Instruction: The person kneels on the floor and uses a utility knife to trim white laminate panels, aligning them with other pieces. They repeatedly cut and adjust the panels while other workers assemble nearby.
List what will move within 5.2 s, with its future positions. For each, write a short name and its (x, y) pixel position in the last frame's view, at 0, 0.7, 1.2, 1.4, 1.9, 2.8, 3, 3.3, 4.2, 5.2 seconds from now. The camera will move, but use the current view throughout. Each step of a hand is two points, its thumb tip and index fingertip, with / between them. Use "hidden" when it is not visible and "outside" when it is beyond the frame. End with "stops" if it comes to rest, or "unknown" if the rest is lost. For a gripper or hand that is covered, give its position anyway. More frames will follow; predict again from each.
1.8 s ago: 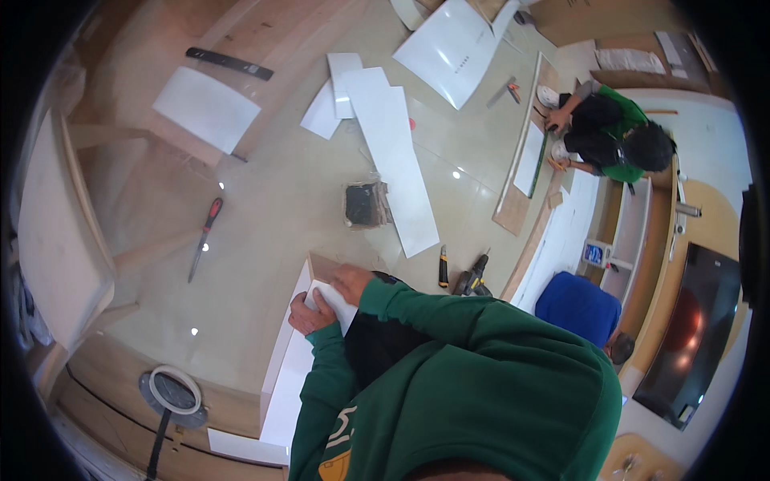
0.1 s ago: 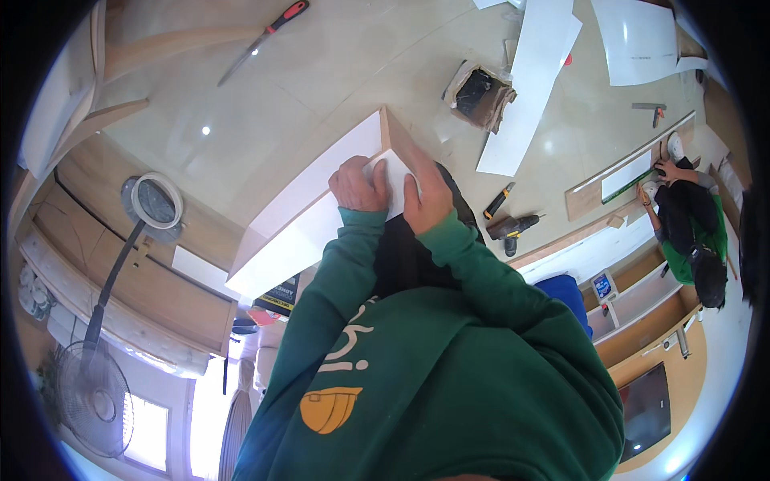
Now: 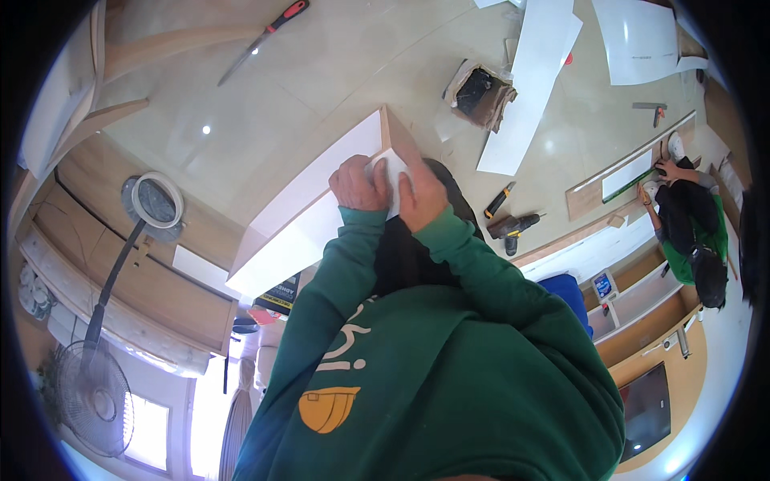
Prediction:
white laminated wooden drawer box: (310, 210) (341, 185) (322, 212) (305, 205) (302, 205) (302, 198) (303, 201) (303, 212) (300, 199) (291, 205)
yellow and black utility knife: (498, 201) (498, 201) (514, 190) (489, 158) (385, 169) (403, 216) (401, 228) (389, 253) (363, 287) (361, 295)
left hand: (381, 164)/(366, 159) (370, 160)/(363, 154) (343, 197)/(332, 195) (314, 252)/(302, 252) (273, 217)/(262, 229) (248, 197)/(237, 203) (249, 206)/(238, 211) (266, 222)/(257, 225) (322, 213)/(324, 192) (336, 214)/(339, 196)
right hand: (408, 178)/(406, 153) (493, 206)/(503, 207) (505, 181)/(511, 175) (474, 141)/(473, 123) (389, 145)/(383, 129) (416, 206)/(405, 194) (412, 218)/(399, 207) (398, 241)/(383, 234) (363, 270)/(360, 266) (356, 278)/(355, 274)

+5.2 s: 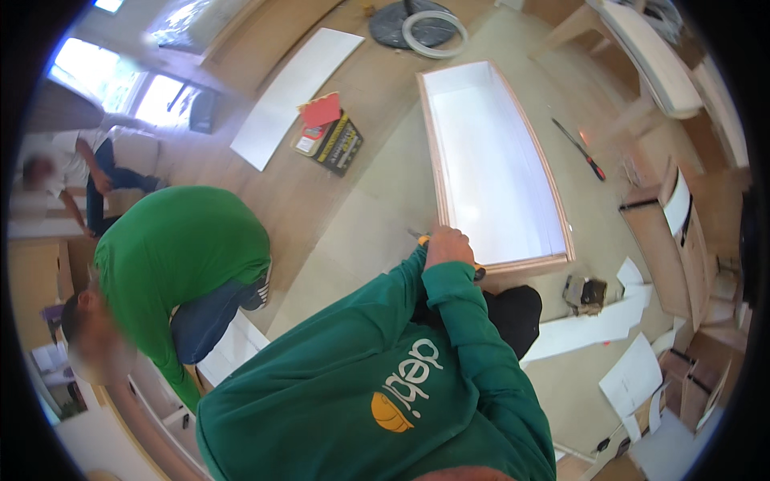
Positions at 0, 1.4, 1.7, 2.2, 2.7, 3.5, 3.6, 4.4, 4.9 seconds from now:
white laminated wooden drawer box: (493, 168) (490, 168) (489, 172) (495, 174) (496, 180) (534, 186) (534, 188) (545, 190) (545, 173)
yellow and black utility knife: (440, 249) (446, 243) (448, 245) (456, 246) (461, 237) (547, 248) (547, 250) (569, 275) (543, 275)
left hand: (437, 215)/(441, 218) (456, 211)/(451, 209) (456, 206)/(457, 216) (448, 206)/(455, 219) (439, 197)/(448, 214) (514, 212)/(499, 209) (515, 219)/(500, 210) (449, 262)/(448, 245) (455, 263)/(452, 249)
right hand: (438, 241)/(442, 240) (455, 252)/(462, 239) (457, 252)/(464, 242) (460, 254)/(470, 246) (466, 250)/(471, 248) (537, 255)/(545, 248) (537, 255)/(545, 248) (559, 276)/(574, 275) (532, 281)/(569, 265)

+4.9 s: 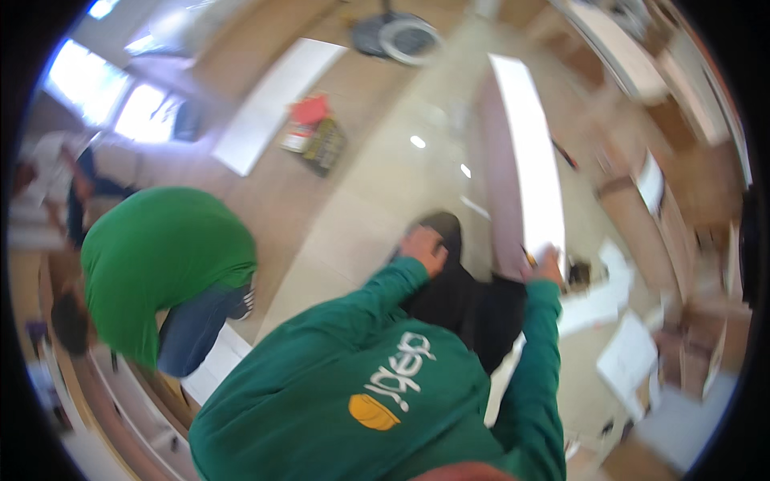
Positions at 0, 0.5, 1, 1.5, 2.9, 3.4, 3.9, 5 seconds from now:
yellow and black utility knife: (531, 259) (557, 255) (562, 258) (562, 258) hidden (560, 260) hidden (555, 267)
right hand: (520, 265)/(555, 247) (550, 265)/(570, 237) (558, 270)/(576, 239) (558, 270)/(576, 239) unknown

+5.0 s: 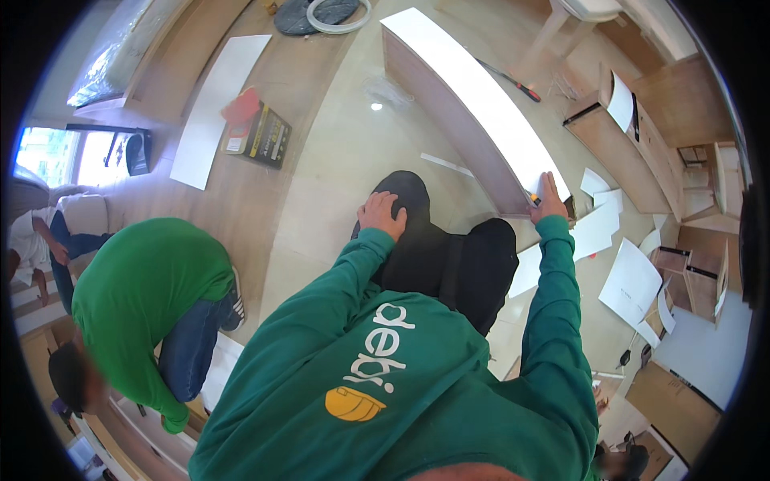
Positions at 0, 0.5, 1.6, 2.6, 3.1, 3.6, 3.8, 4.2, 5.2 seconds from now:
white laminated wooden drawer box: (475, 111) (476, 111) (499, 128) (488, 113) (485, 107) (481, 101) (486, 105) (489, 117) (473, 94)
yellow and black utility knife: (534, 200) (533, 195) (541, 224) (497, 189) (469, 192) (467, 146) (472, 147) (471, 161) (487, 170)
left hand: (403, 213)/(395, 197) (400, 207)/(392, 193) (499, 110)/(480, 99) (386, 95)/(374, 91) (398, 103)/(391, 94) (396, 110)/(384, 96) (401, 112)/(384, 102) (393, 129)/(390, 125) (408, 89)/(390, 77)
right hand: (532, 211)/(548, 176) (529, 206)/(545, 171) (544, 204)/(548, 212) (499, 170)/(495, 173) (478, 164)/(480, 162) (467, 121)/(471, 131) (469, 125)/(472, 132) (471, 138)/(474, 139) (487, 142)/(492, 154)

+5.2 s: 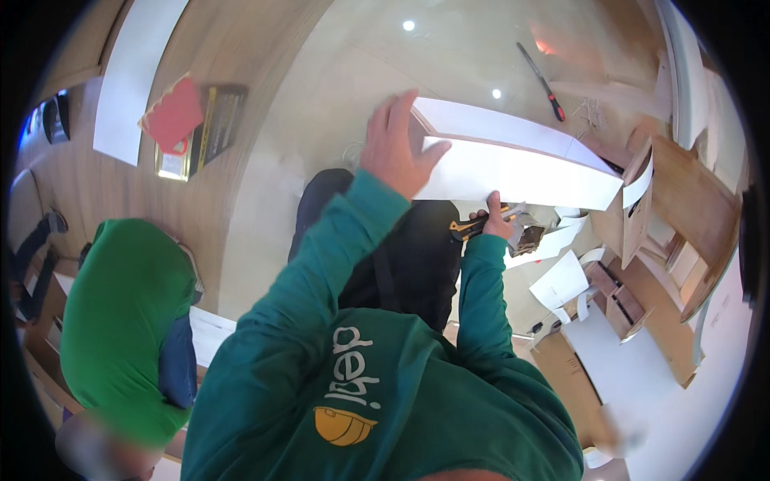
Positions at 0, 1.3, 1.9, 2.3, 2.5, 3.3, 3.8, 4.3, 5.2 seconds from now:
white laminated wooden drawer box: (515, 156) (465, 172) (466, 190) (444, 201) (432, 200) (431, 197) (467, 187) (473, 177) (473, 178)
yellow and black utility knife: (484, 221) (435, 226) (434, 263) (412, 283) (392, 263) (387, 192) (378, 170) stops
left hand: (443, 136)/(423, 103) (358, 200)/(340, 185) (353, 219)/(353, 213) (365, 233)/(362, 230) (368, 244)/(363, 238) (375, 242)/(369, 235) (364, 212)/(358, 209) (362, 200)/(360, 194) (363, 201)/(360, 196)
right hand: (497, 193)/(494, 200) (442, 213)/(448, 211) (446, 252)/(443, 243) (408, 273)/(407, 262) (384, 269)/(390, 259) (381, 199)/(389, 195) (364, 172)/(375, 169) stops

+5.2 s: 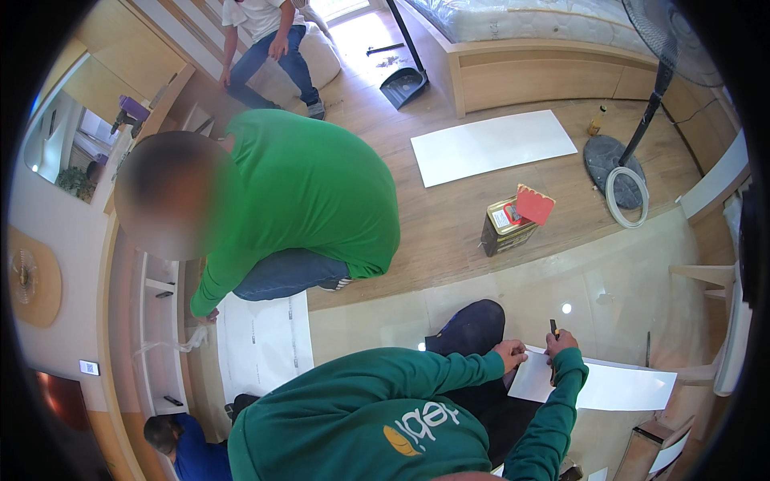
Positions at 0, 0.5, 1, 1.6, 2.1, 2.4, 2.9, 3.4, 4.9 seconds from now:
yellow and black utility knife: (553, 340) (556, 339) (558, 336) (560, 340) (557, 349) (564, 389) stops
left hand: (524, 357)/(522, 354) (522, 356)/(521, 354) (487, 335)/(486, 328) (500, 331)/(485, 304) (497, 327)/(482, 302) stops
right hand: (550, 335)/(553, 342) (550, 334)/(553, 342) (547, 339)/(555, 345) (550, 342)/(556, 348) (550, 349)/(555, 353) (574, 371)/(569, 378) (572, 374)/(566, 381) (569, 376)/(576, 375) (568, 379)/(580, 373)

